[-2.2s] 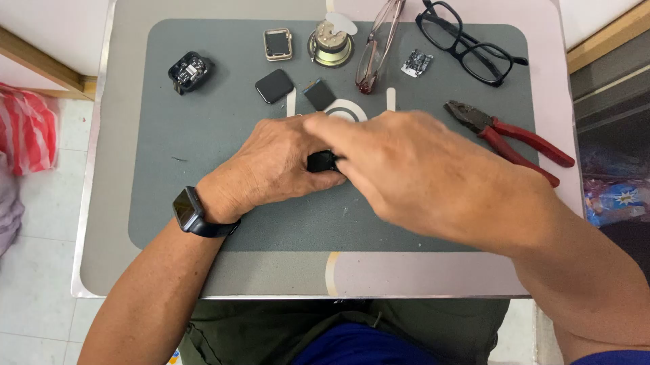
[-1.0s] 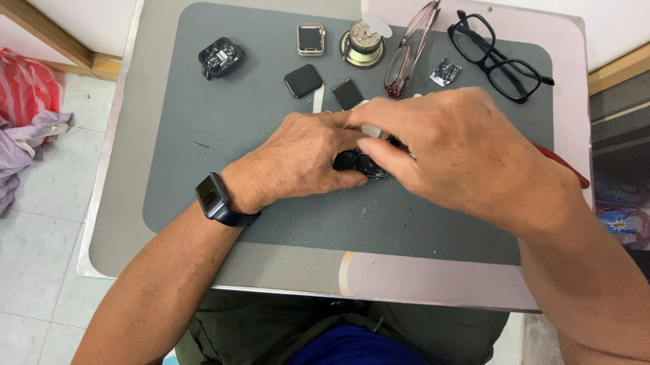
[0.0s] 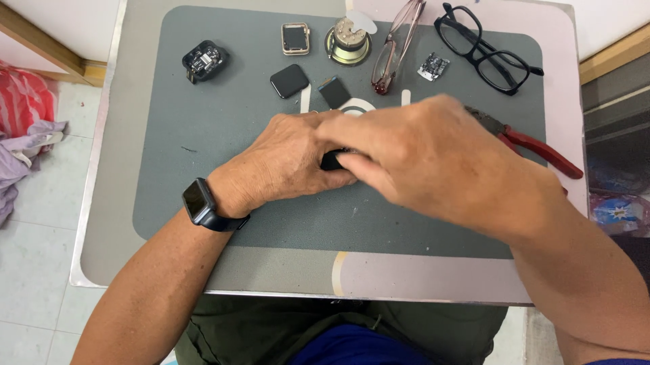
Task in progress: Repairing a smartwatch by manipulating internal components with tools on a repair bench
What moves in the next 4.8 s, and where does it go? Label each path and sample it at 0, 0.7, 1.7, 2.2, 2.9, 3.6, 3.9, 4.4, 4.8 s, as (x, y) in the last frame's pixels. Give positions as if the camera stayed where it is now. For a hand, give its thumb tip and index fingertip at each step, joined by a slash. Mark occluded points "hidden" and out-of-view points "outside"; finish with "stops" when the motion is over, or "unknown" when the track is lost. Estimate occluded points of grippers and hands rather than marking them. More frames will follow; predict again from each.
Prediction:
opened black smartwatch body: (333, 160) (341, 160) (337, 160) (334, 160) (345, 161) (356, 172) stops
small black screwdriver: hidden (364, 149) hidden hidden hidden (355, 160) (359, 165) (365, 157) (370, 151)
left hand: (357, 172)/(354, 138) (349, 174)/(368, 144) (350, 173)/(346, 157) (352, 173)/(363, 136) (352, 175)/(351, 146) (353, 185)/(347, 160) (353, 183)/(336, 165) (355, 185)/(350, 161) (356, 184)/(351, 156)
right hand: (346, 155)/(329, 143) (368, 142)/(376, 149) (360, 147)/(296, 123) (351, 148)/(340, 144) (368, 155)/(334, 150) (360, 176)/(349, 151) (358, 183)/(337, 154) (364, 165)/(343, 141) (369, 171)/(336, 144)

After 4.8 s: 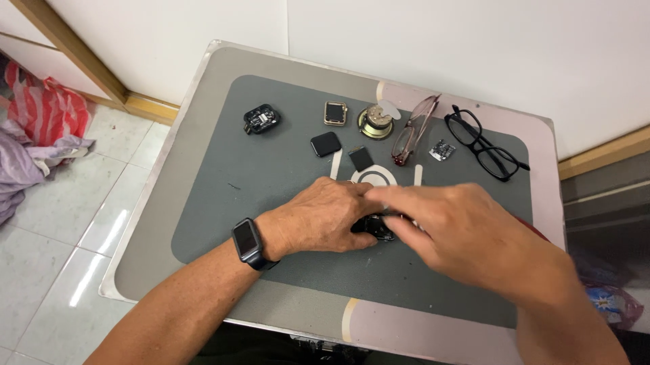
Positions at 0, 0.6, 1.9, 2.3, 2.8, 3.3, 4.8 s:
right hand: (391, 229)/(367, 203) (386, 223)/(385, 203) (388, 234)/(359, 214) (385, 232)/(355, 215) (386, 215)/(387, 204) (396, 242)/(362, 225) (399, 231)/(375, 210)

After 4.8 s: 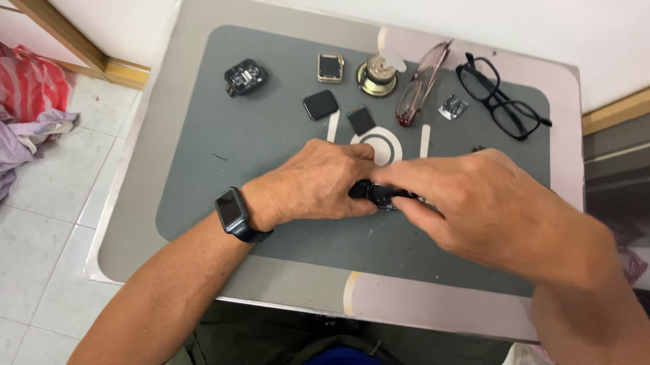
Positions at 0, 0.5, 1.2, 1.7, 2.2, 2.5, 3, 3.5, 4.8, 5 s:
opened black smartwatch body: (374, 193) (372, 193) (368, 192) (374, 190) (371, 192) (368, 188) (367, 192) (350, 191) (348, 192) (372, 180)
small black screwdriver: (402, 193) (398, 186) (379, 193) hidden hidden hidden hidden hidden hidden hidden
left hand: (368, 205)/(368, 186) (370, 204)/(361, 185) (371, 205)/(358, 186) (372, 202)/(367, 182) (372, 204)/(370, 180) (371, 200)/(362, 181) (374, 205)/(363, 172) (373, 200)/(357, 181) (361, 196)/(369, 185) (364, 196)/(384, 178)
right hand: (404, 200)/(376, 177) (381, 191)/(375, 171) (388, 196)/(371, 185) (386, 184)/(383, 171) (408, 193)/(363, 178) (387, 174)/(396, 179) (396, 191)/(358, 170) (393, 174)/(382, 178) (402, 192)/(393, 187) (399, 214)/(379, 209)

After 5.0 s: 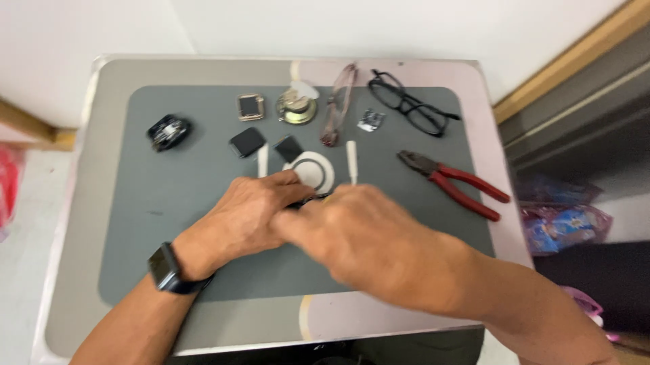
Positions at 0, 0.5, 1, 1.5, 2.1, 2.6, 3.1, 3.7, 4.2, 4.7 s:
opened black smartwatch body: (303, 204) (306, 212) (302, 217) (306, 211) (300, 212) (305, 211) (304, 217) (304, 211) (302, 217) (301, 211)
left hand: (297, 221)/(314, 200) (308, 223)/(296, 206) (305, 222)/(300, 209) (308, 223)/(297, 200) (308, 221)/(290, 203) (305, 225)/(309, 197) (307, 223)/(305, 203) (309, 221)/(293, 203) (309, 225)/(306, 201) (304, 220)/(306, 195)
right hand: (320, 235)/(298, 234) (308, 217)/(281, 195) (300, 216)/(282, 221) (307, 198)/(282, 195) (296, 202)/(290, 201) (302, 200)/(276, 191) (316, 216)/(270, 217) (301, 208)/(293, 198) (310, 220)/(270, 216) (313, 203)/(270, 186)

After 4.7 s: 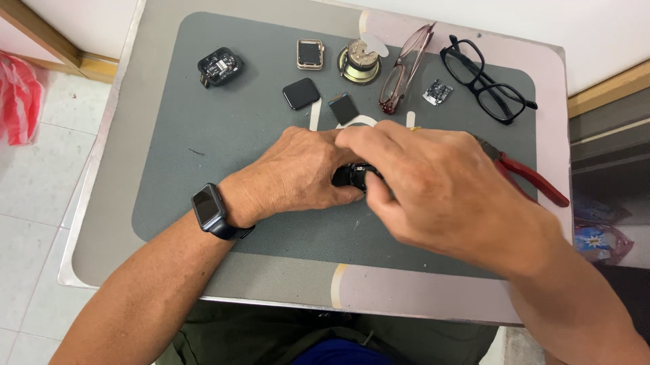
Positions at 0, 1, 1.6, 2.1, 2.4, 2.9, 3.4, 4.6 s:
small black screwdriver: hidden hidden (387, 172) hidden hidden hidden hidden (372, 170)
left hand: (355, 187)/(361, 161) (358, 189)/(339, 168) (358, 191)/(370, 159) (359, 187)/(365, 159) (360, 188)/(357, 160) (360, 190)/(359, 157) (357, 190)/(358, 170) (359, 188)/(345, 168)
right hand: (388, 167)/(347, 141) (360, 158)/(379, 173) (383, 179)/(339, 140) (360, 160)/(353, 148) (369, 176)/(344, 160) (376, 171)/(346, 158) (380, 189)/(330, 174) (375, 164)/(374, 169)

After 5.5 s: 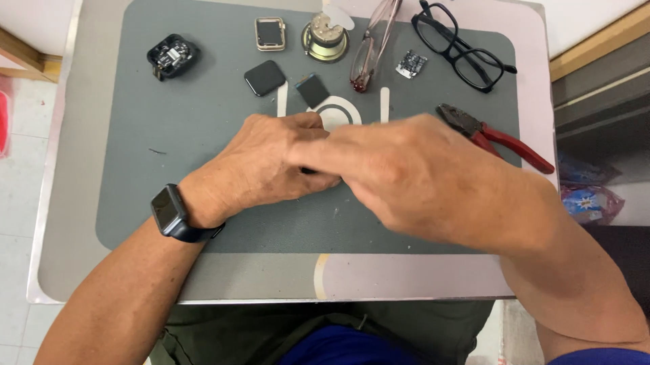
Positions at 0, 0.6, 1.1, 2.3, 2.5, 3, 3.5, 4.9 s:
opened black smartwatch body: (309, 170) (318, 162) (321, 161) (317, 170) (326, 161) (321, 168) (316, 166) (323, 159)
small black screwdriver: hidden hidden (337, 161) (350, 153) (352, 151) hidden hidden (335, 159)
left hand: (335, 168)/(318, 159) (333, 175)/(325, 154) (335, 173)/(322, 145) (334, 174)/(325, 156) (332, 176)/(335, 146) (334, 177)/(324, 153) (336, 174)/(317, 157) (326, 170)/(319, 152)
right hand: (352, 162)/(293, 157) (340, 135)/(352, 150) (339, 153)/(301, 136) (353, 174)/(303, 160) (334, 148)/(344, 143) (349, 168)/(295, 160) (327, 160)/(306, 159) (319, 145)/(293, 129)

